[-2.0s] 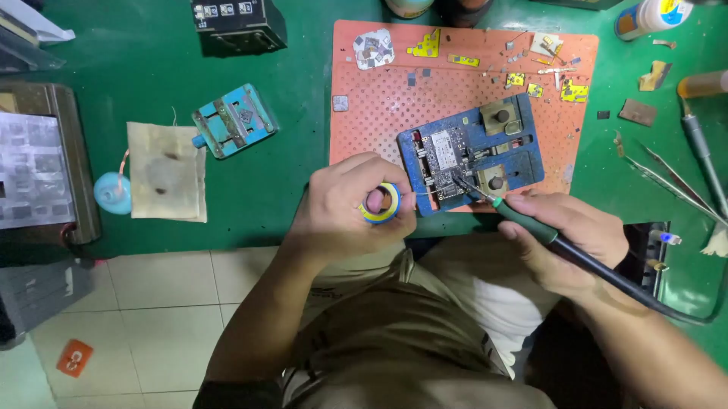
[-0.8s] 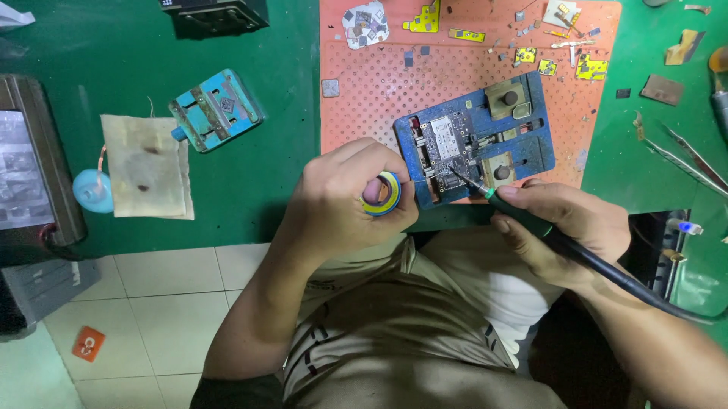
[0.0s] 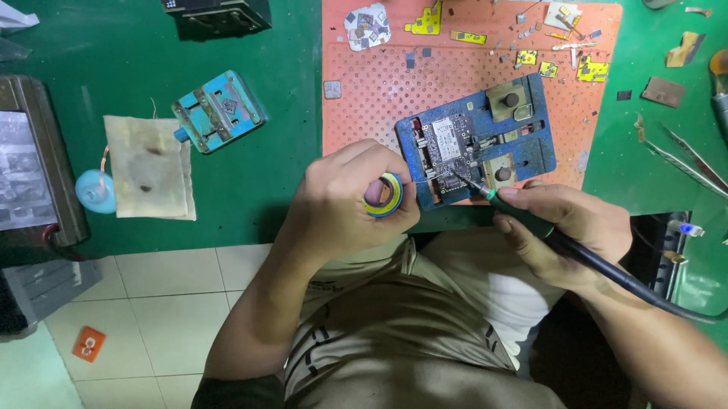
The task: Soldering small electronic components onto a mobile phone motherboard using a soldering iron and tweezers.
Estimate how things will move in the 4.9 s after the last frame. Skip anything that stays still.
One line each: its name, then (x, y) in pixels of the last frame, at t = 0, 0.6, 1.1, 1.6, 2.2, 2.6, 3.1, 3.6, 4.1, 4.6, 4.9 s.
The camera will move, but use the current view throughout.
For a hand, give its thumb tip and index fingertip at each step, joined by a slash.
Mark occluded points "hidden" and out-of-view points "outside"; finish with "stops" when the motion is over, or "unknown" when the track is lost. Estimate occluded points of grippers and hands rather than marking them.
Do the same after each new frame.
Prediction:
green and black soldering iron: (541, 229) (539, 229) (539, 229) (540, 231) (540, 233) (538, 232) (538, 232) (547, 232) (534, 244) stops
right hand: (503, 219)/(507, 196) (503, 220)/(507, 194) (500, 221)/(504, 194) (501, 223)/(503, 196) (499, 226)/(501, 197) (499, 224)/(498, 197) (497, 225)/(499, 196) (509, 229)/(522, 215) (507, 238)/(495, 219) (506, 234)/(494, 221) (504, 235)/(485, 225)

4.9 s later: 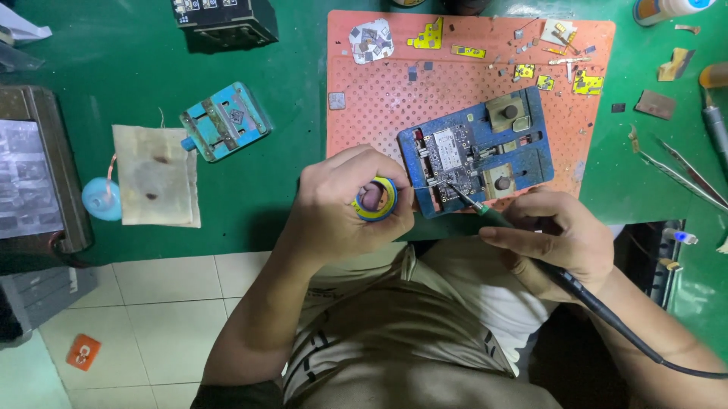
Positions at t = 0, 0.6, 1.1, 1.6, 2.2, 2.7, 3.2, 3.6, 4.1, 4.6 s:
green and black soldering iron: (529, 251) (531, 254) (529, 251) (526, 248) (526, 247) (526, 247) (530, 251) (531, 252) (538, 249) (543, 244)
right hand: (505, 243)/(485, 233) (511, 253)/(492, 237) (509, 249)/(488, 233) (504, 248)/(485, 231) (503, 249)/(485, 229) (501, 244)/(485, 229) (507, 251)/(488, 232) (510, 254)/(489, 235) (507, 238)/(503, 229) (515, 243)/(506, 211)

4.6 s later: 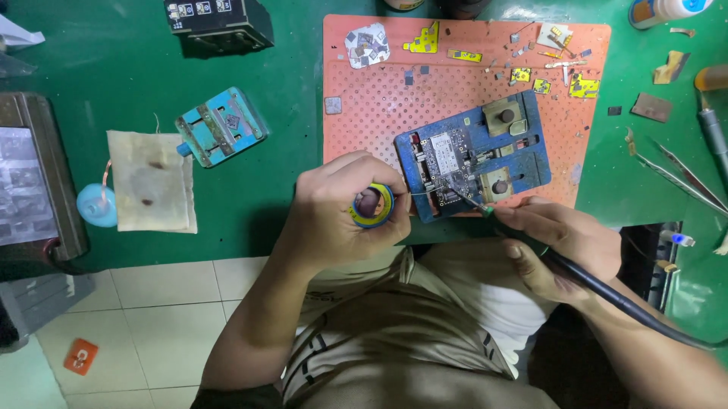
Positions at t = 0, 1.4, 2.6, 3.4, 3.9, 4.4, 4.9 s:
green and black soldering iron: (540, 248) (538, 243) (538, 245) (587, 252) (624, 264) (588, 264) (590, 266)
blue and yellow solder wire spool: (371, 204) (371, 206) (374, 206) (364, 204) (411, 216) (392, 286) (401, 237)
blue PCB holder with clamped phone motherboard: (473, 156) (473, 156) (473, 156) (473, 156) (482, 161) (432, 202) (451, 151)
left hand: (403, 199)/(400, 200) (403, 199)/(400, 200) (402, 198)/(402, 202) (395, 188)/(393, 191) (442, 240)/(416, 201) (441, 276)/(392, 263) (452, 237)/(403, 210)
right hand: (512, 247)/(503, 214) (505, 242)/(497, 206) (507, 244)/(502, 212) (572, 250)/(557, 222) (596, 258)/(590, 225) (552, 253)/(572, 234) (547, 254)/(558, 233)

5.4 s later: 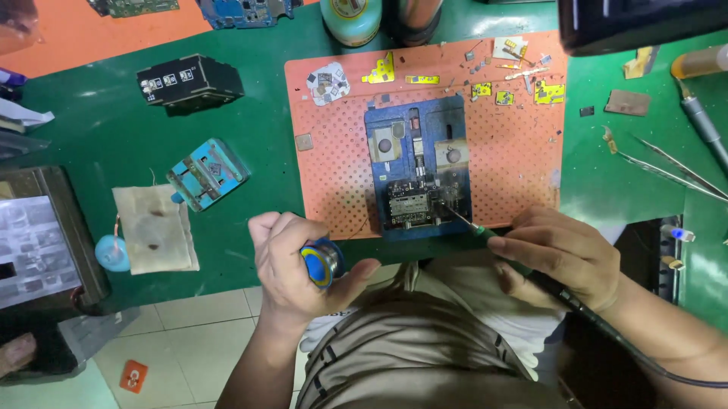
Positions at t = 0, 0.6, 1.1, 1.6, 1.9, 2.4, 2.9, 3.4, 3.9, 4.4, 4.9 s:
green and black soldering iron: (532, 274) (525, 265) (524, 263) (525, 264) (524, 265) (521, 265) (521, 265) (518, 265) (518, 265) (539, 256) (526, 260)
left hand: (377, 264)/(320, 230) (333, 248)/(317, 241) stops
right hand: (494, 265)/(497, 242) (491, 261)/(492, 235) (491, 259)/(491, 235) (493, 261)/(494, 234) (492, 263)/(492, 236) (489, 260)/(487, 233) (489, 263)/(489, 236) (485, 262)/(482, 234) (485, 263)/(482, 235) (517, 267)/(514, 231) (509, 269)/(498, 230)

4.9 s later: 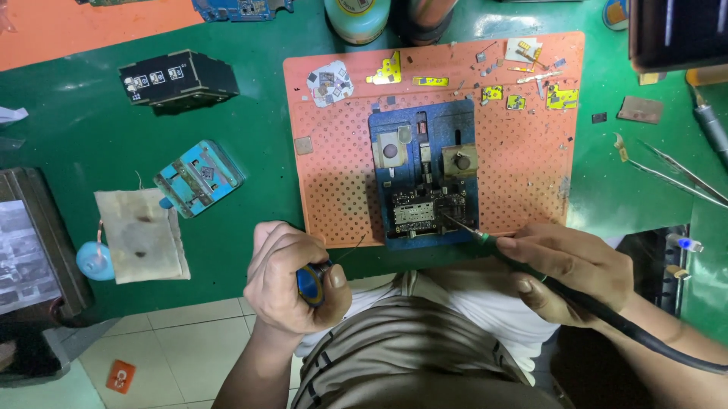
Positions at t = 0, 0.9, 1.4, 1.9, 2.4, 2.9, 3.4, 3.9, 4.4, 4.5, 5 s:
green and black soldering iron: (540, 275) (539, 276) (539, 273) (537, 271) (542, 271) (546, 271) (547, 272) (544, 272) (552, 272) stops
right hand: (523, 284)/(510, 242) (519, 284)/(510, 243) (518, 285)/(507, 242) (514, 279)/(508, 238) (521, 280)/(513, 238) (524, 277)/(516, 238) (530, 281)/(518, 241) (522, 279)/(512, 242) (529, 280)/(526, 240) (529, 281)/(530, 250) (524, 267)/(515, 257)

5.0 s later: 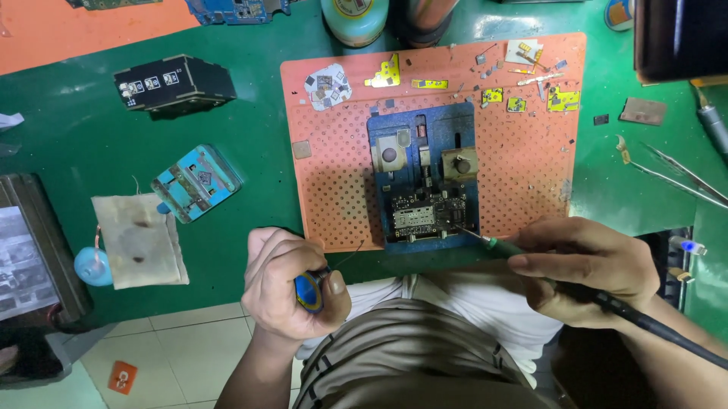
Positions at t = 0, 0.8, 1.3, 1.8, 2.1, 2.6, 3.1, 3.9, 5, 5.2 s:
right hand: (525, 272)/(516, 262) (519, 270)/(511, 262) (518, 269)/(509, 259) (520, 278)/(512, 253) (525, 281)/(513, 260) (527, 273)/(518, 254) (534, 278)/(524, 254) (528, 279)/(522, 256) (533, 279)/(530, 247) (530, 274)/(527, 243)

